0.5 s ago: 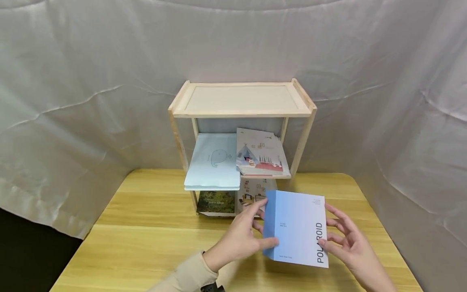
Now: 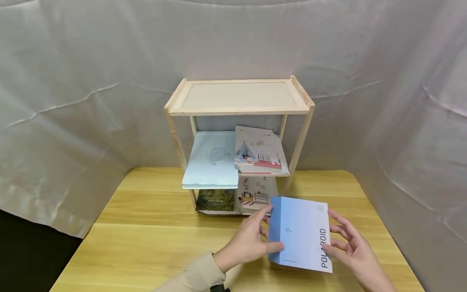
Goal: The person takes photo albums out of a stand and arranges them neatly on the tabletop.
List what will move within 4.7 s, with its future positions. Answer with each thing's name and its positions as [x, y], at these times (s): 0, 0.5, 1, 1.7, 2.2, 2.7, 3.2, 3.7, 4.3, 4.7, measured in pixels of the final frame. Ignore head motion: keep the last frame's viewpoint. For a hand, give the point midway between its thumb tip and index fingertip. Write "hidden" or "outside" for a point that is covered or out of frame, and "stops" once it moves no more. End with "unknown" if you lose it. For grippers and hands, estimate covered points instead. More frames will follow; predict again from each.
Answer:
blue and white Polaroid photo album: [301, 234] [307, 236] [316, 236] [322, 224] [322, 215] [318, 209] stops
left hand: [281, 225] [288, 227] [297, 229] [309, 224] [313, 221] [310, 215] stops
right hand: [326, 228] [331, 231] [338, 232] [342, 221] [340, 214] [337, 208] stops

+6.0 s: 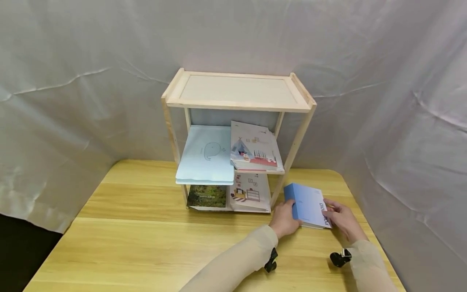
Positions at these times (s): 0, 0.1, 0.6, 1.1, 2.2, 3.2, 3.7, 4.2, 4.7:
left hand: [299, 211] [300, 211] [301, 211] [302, 212] [299, 209] [289, 206] [285, 203] [281, 198] [273, 188]
right hand: [325, 205] [325, 205] [325, 204] [325, 204] [325, 197] [317, 196] [314, 195] [310, 193] [307, 188]

